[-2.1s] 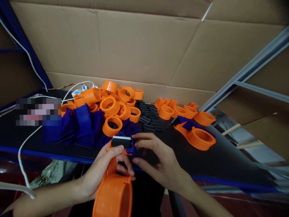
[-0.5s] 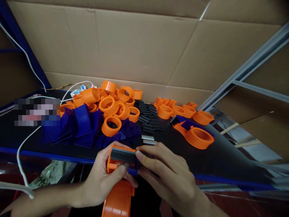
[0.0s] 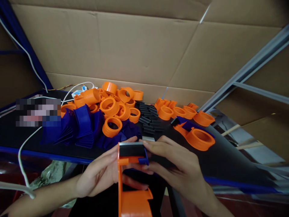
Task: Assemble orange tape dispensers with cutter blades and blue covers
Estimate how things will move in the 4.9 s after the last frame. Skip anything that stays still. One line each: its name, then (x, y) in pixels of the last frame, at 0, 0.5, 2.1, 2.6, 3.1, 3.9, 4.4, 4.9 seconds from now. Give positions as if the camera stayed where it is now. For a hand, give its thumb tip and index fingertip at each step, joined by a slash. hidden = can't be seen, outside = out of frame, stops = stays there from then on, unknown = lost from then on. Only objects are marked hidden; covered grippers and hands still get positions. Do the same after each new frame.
orange tape dispenser body: (132, 190) (118, 180) hidden (120, 151) (126, 161) (128, 160) (109, 179) (114, 190)
blue plastic cover plate: hidden hidden hidden (126, 108) (127, 138) (130, 141) (135, 180) (136, 188)
small blue side cap: (144, 159) (130, 146) hidden (93, 135) (99, 136) (104, 143) (97, 206) hidden
left hand: (120, 149)/(138, 139) (116, 156)/(121, 136) unknown
right hand: (147, 161)/(143, 144) outside/(126, 189) unknown

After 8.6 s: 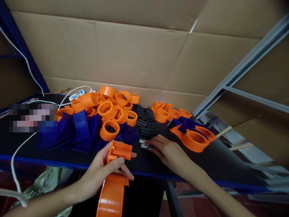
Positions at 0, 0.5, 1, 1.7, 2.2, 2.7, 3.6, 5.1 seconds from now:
orange tape dispenser body: (113, 183) (114, 183) (115, 184) (118, 185) (119, 184) (118, 188) (119, 184) (111, 188)
serrated metal cutter blade: hidden (147, 144) (148, 140) (139, 147) (133, 149) (129, 149) (121, 142) (117, 146)
black plastic roller: hidden hidden hidden hidden hidden hidden (143, 144) (118, 151)
left hand: (125, 155)/(128, 150) (126, 157)/(129, 152) (127, 158)/(129, 153) (129, 156)/(131, 151) (130, 158)/(131, 151) (125, 154)/(134, 156) (121, 147)/(128, 144) (118, 149)/(129, 173)
right hand: (151, 146)/(145, 144) (149, 145)/(147, 145) (152, 139)/(150, 138) (142, 155)/(135, 146) (144, 150)/(136, 147) (144, 132)/(140, 129) (150, 149)/(141, 141) (139, 166)/(129, 159)

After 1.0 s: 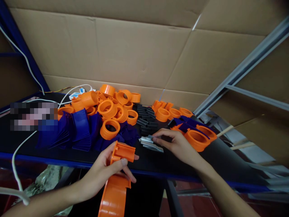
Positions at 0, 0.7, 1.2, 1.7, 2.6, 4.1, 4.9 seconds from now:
orange tape dispenser body: (115, 183) (119, 184) (120, 184) (119, 188) (121, 184) (112, 188) (112, 186)
serrated metal cutter blade: (148, 139) (140, 146) (133, 148) (130, 148) (121, 141) (118, 144) (117, 142)
black plastic roller: hidden hidden hidden hidden (144, 143) (118, 150) (117, 148)
left hand: (127, 157)/(130, 152) (129, 155)/(131, 150) (130, 157)/(132, 150) (126, 153)/(134, 155) (122, 146)/(128, 143) (118, 148)/(130, 172) (116, 145)/(128, 162)
right hand: (153, 138)/(151, 137) (142, 155)/(136, 145) (144, 149)/(137, 146) (145, 131)/(140, 128) (150, 148)/(142, 140) (140, 165)/(129, 158) (134, 133)/(129, 131)

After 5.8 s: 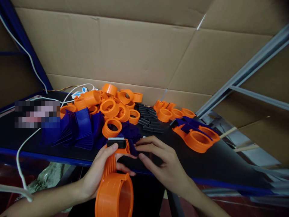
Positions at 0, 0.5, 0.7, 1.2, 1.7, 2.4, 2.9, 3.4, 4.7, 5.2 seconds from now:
orange tape dispenser body: (114, 183) (116, 182) (119, 184) (116, 184) (119, 183) (115, 187) (119, 187) (122, 187) (118, 172) (108, 181)
small blue side cap: (135, 148) (141, 144) (137, 146) (136, 142) (138, 147) (129, 153) (130, 158) (129, 161) (129, 148) (83, 168)
serrated metal cutter blade: (116, 139) (116, 139) (119, 142) (113, 140) (117, 138) (121, 143) (120, 145) (119, 148) (117, 145) (102, 145)
black plastic roller: (117, 144) (117, 145) (119, 148) (114, 145) (118, 144) (121, 148) (120, 150) (119, 154) (122, 148) hidden
left hand: (119, 142)/(126, 147) (120, 144)/(129, 141) (121, 147)/(128, 142) (116, 142)/(128, 143) (120, 144)/(127, 144) (127, 153)/(125, 152) (125, 153)/(123, 153) (124, 156)/(121, 152) (108, 156)/(119, 134) (83, 151)/(115, 135)
right hand: (139, 156)/(135, 150) (147, 145)/(141, 143) (145, 147)/(137, 140) (138, 147)/(133, 134) (135, 153)/(132, 135) (132, 160)/(131, 146) (133, 159)/(130, 147) (134, 161)/(130, 149) (127, 184)/(125, 188) (123, 166)/(124, 173)

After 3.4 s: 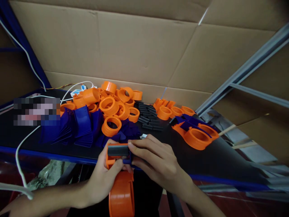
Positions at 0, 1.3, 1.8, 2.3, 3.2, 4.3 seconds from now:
orange tape dispenser body: (121, 184) (117, 169) (107, 178) (101, 181) (112, 171) (118, 166)
blue plastic cover plate: hidden hidden hidden (94, 121) (90, 102) (123, 152)
small blue side cap: (128, 159) (129, 145) (82, 165) (82, 172) (94, 156) (101, 157)
serrated metal cutter blade: (118, 145) (116, 143) (101, 142) (97, 148) (93, 139) (96, 143)
black plastic roller: (118, 151) (121, 146) hidden hidden hidden hidden
left hand: (124, 154)/(120, 149) (108, 153)/(119, 131) (82, 149)/(114, 133) (79, 165)/(113, 145) (91, 147)/(105, 132) (109, 155)/(106, 133)
right hand: (133, 158)/(130, 146) (126, 181)/(124, 184) (122, 163)/(124, 169) (103, 120)/(106, 124) (99, 95)/(100, 97) (138, 177)/(129, 160)

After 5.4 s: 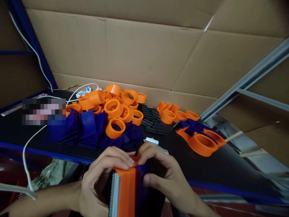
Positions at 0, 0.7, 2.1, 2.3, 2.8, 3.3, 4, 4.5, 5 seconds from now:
orange tape dispenser body: (126, 190) (129, 193) (128, 192) (121, 168) (244, 112) (215, 122) (212, 122) stops
orange tape dispenser body: (191, 115) (191, 115) (191, 115) (191, 115) (191, 115) (191, 115) (193, 109) (195, 103) (143, 153)
blue plastic cover plate: (142, 186) (142, 192) (146, 193) (143, 173) (243, 98) (212, 115) (210, 116) stops
small blue side cap: hidden hidden hidden (112, 182) (231, 87) hidden hidden hidden hidden
serrated metal cutter blade: (114, 194) (118, 195) (118, 192) (106, 160) hidden hidden hidden hidden hidden
left hand: (132, 216)/(128, 165) outside/(134, 171) outside/(134, 169) (125, 187)/(122, 145) (134, 177)/(145, 152) (142, 186)/(152, 188) (144, 186)/(152, 192) (144, 187)/(151, 193) (126, 167)/(134, 140)
right hand: (143, 177)/(141, 163) (143, 183)/(145, 168) (145, 177)/(143, 171) (145, 203)/(144, 167) (239, 112)/(250, 106) (211, 118)/(217, 121) unknown

